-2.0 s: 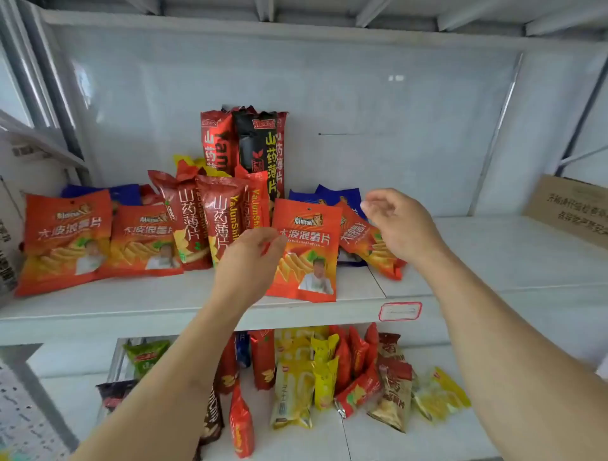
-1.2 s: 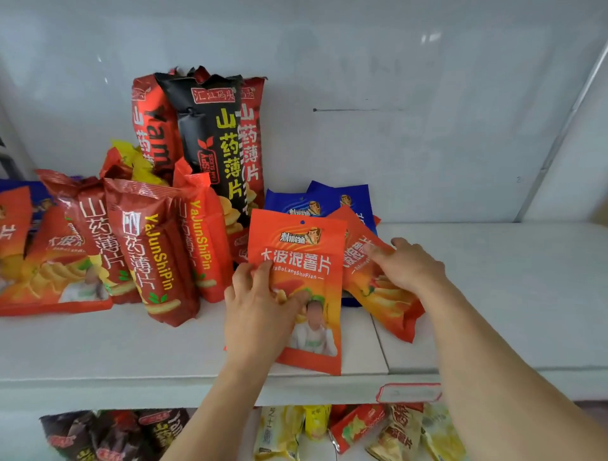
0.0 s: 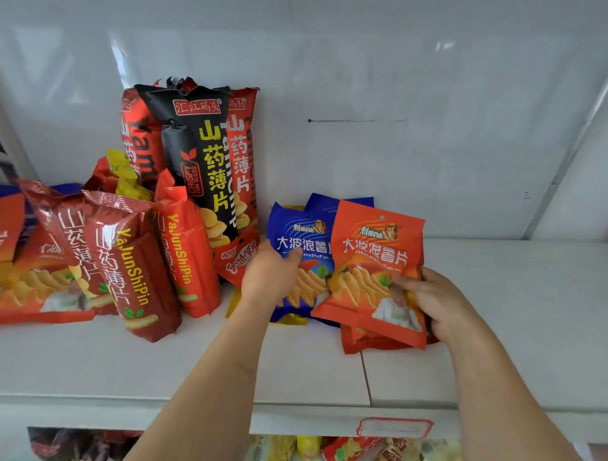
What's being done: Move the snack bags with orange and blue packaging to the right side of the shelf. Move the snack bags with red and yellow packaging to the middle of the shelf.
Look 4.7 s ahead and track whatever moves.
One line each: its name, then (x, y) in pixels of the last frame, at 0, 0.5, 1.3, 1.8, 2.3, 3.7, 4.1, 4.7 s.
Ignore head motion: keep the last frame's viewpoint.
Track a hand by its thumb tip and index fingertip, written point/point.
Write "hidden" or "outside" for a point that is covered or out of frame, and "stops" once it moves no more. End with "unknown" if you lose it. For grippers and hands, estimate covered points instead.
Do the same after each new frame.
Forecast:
orange chip bag: (373, 273) (404, 273) (402, 275) (402, 273) (500, 258) outside outside hidden
orange chip bag: (375, 340) (398, 337) (399, 337) (396, 341) (481, 329) outside outside hidden
blue chip bags: (306, 259) (333, 254) (339, 251) (340, 246) (400, 246) (581, 247) (576, 236) (576, 236)
left hand: (298, 247)/(274, 244) (321, 230)/(314, 236) (338, 224)/(333, 234) (342, 236)/(340, 234) (382, 229)/(373, 226) (560, 219)/(531, 224) (545, 280)/(545, 281) (420, 325)/(416, 329)
right hand: (387, 275)/(387, 275) (415, 277)/(416, 276) (413, 279)/(414, 278) (414, 277)/(414, 277) (517, 268)/(511, 270) outside outside/(593, 268) (466, 294)/(447, 292)

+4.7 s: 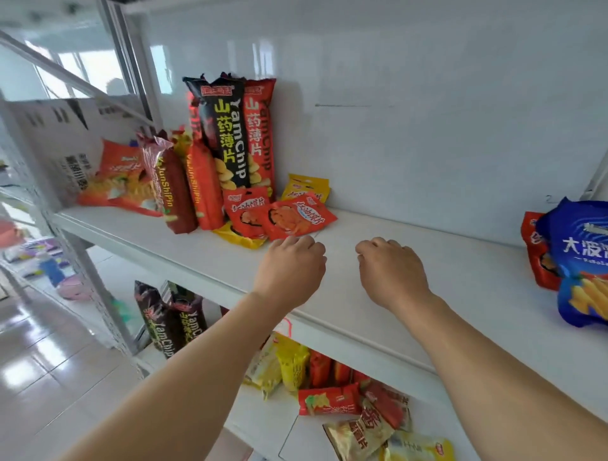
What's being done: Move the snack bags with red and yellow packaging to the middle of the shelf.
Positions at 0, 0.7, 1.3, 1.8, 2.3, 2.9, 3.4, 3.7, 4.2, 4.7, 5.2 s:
red snack packets with a yellow one: (275, 216) (283, 220) (285, 226) (275, 227) (307, 230) (306, 231) (314, 228) (315, 232) (317, 240) (319, 249) (308, 257)
yellow snack packets: (307, 188) (307, 188) (307, 188) (312, 208) (336, 212) (325, 212) (325, 207) (325, 201) (329, 198) (322, 197) (321, 192)
left hand: (317, 263)/(311, 265) (265, 202)/(255, 195) (277, 204)/(270, 195) (253, 204)/(248, 206) (275, 203)/(273, 203) (275, 207)/(255, 207) (279, 203)/(259, 211) (284, 208)/(264, 203) (285, 210)/(259, 197) (271, 204)/(251, 194) (276, 215)/(255, 203)
right hand: (368, 254)/(361, 252) (308, 205)/(326, 215) (331, 185)/(320, 197) (307, 200)/(307, 205) (329, 208)/(326, 210) (312, 210)/(310, 212) (308, 210)/(307, 212) (313, 208)/(314, 209) (323, 207)/(324, 208) (317, 215)/(320, 212) (331, 208)/(330, 210)

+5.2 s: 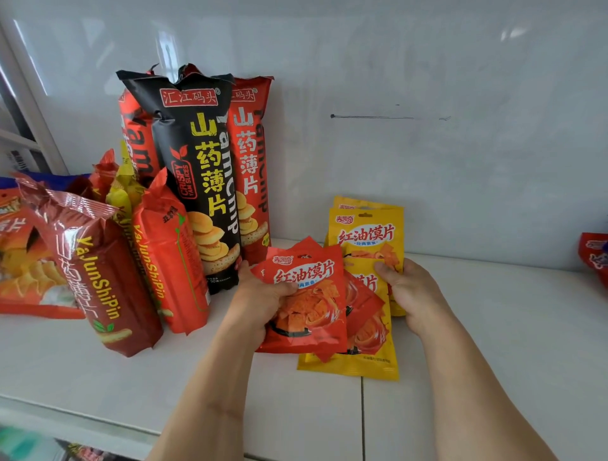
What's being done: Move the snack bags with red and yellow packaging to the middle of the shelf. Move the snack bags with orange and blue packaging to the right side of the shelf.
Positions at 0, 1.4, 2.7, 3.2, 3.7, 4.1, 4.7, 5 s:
red snack packets with a yellow one: (309, 302) (402, 284) (431, 260) (431, 260) hidden hidden hidden hidden
yellow snack packets: (369, 242) (560, 263) (589, 302) hidden hidden hidden hidden hidden
orange chip bag: (9, 233) (9, 233) (9, 233) (9, 233) (9, 233) outside (44, 250) (25, 250)
orange chip bag: (36, 282) (36, 282) (36, 282) (36, 282) (36, 282) (77, 258) (92, 269) (68, 274)
left hand: (302, 283)/(254, 261) (452, 263)/(427, 255) (260, 385)/(257, 381) outside outside outside (10, 229)/(21, 238) outside
right hand: (376, 259)/(372, 261) (559, 260)/(557, 263) (318, 374)/(303, 356) outside outside/(31, 247) (56, 248)/(108, 236) (74, 244)/(113, 241) (51, 245)/(90, 239)

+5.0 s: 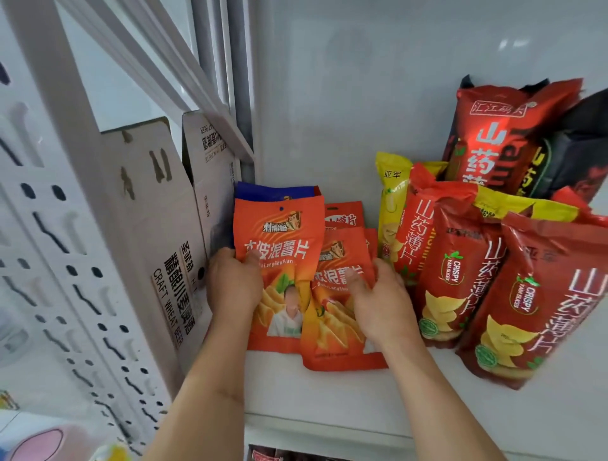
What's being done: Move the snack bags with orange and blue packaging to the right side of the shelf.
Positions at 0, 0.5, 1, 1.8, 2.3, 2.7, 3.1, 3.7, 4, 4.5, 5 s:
orange chip bag: (278, 271) (255, 244) (310, 283) (334, 327) (347, 334) (343, 337) (339, 336) (330, 356) (372, 434) outside outside
orange chip bag: (340, 297) (337, 297) (347, 360) (402, 395) (417, 407) (347, 422) (339, 419) (318, 452) outside outside outside
blue chip bags: (274, 192) (274, 192) (274, 192) (271, 243) (288, 248) (289, 255) (281, 257) (265, 262) (278, 303) outside outside
left hand: (256, 243)/(247, 256) (223, 216)/(215, 223) (271, 260)/(266, 253) (263, 241)/(242, 242) (282, 251)/(237, 245) (283, 243)/(265, 252) (284, 249)/(271, 253) (269, 268)/(262, 258) (260, 289)/(257, 292) (445, 428)/(444, 446) outside
right hand: (351, 267)/(366, 258) (366, 256)/(358, 270) (379, 237)/(357, 259) (374, 307)/(374, 310) (376, 304)/(379, 312) (376, 305)/(379, 311) (373, 302)/(376, 309) (372, 331)/(365, 333) (427, 425)/(413, 424) outside unknown

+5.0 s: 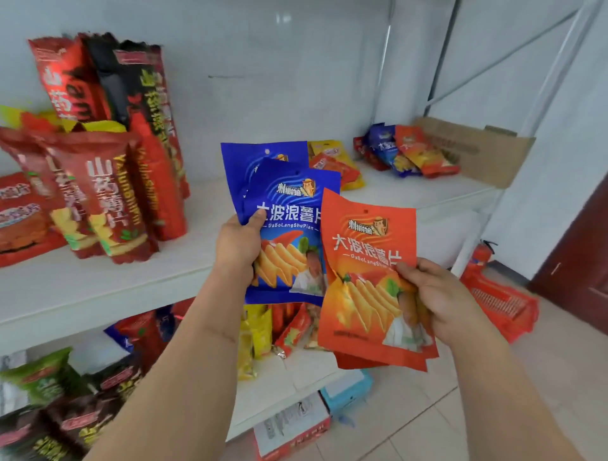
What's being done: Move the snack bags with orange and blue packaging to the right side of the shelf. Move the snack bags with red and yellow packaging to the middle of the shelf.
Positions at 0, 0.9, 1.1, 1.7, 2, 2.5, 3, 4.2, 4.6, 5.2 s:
orange chip bag: (369, 280) (438, 172) (436, 165) (422, 153) (419, 160) (423, 169) stops
orange chip bag: (361, 361) (430, 205) (470, 180) (433, 117) (429, 117) (415, 133) stops
blue chip bags: (283, 226) (383, 151) (383, 158) (386, 156) (384, 158) (391, 160) stops
red snack packets: (21, 217) (21, 217) (21, 217) (21, 217) (21, 217) (21, 217) (21, 217) (21, 217) (21, 217) (4, 227)
left hand: (265, 205)/(263, 216) (373, 135)/(374, 143) (373, 138)/(370, 146) (378, 138)/(371, 145) (379, 140)/(366, 146) (390, 148)/(385, 154) (343, 182)/(337, 189) (16, 274)/(13, 277) outside outside
right hand: (395, 263)/(387, 265) (456, 159)/(451, 162) (455, 150)/(451, 156) (441, 136)/(436, 141) (441, 135)/(446, 134) (420, 146)/(417, 146) (357, 182)/(359, 184) (95, 257)/(87, 254) outside outside/(10, 194)

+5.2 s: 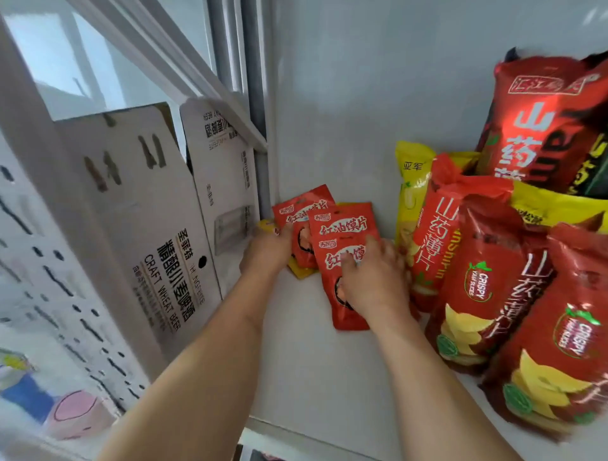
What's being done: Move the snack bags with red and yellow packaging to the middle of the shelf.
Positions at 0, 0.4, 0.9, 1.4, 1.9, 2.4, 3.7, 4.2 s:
red and yellow snack packets: (299, 226) (303, 215) (310, 216) (317, 218) (345, 231) (328, 230) outside outside
red snack packets: (346, 264) (338, 268) (336, 288) (341, 320) (354, 336) (353, 346) hidden hidden
left hand: (291, 217)/(279, 235) (299, 213)/(282, 216) (301, 222)/(297, 222) (316, 218)/(313, 223) (342, 227)/(336, 233) (323, 233)/(323, 231) outside outside
right hand: (345, 252)/(367, 235) (343, 254)/(372, 250) (342, 261)/(363, 258) (341, 278)/(348, 282) (353, 301)/(357, 301) (367, 301)/(362, 299) unknown

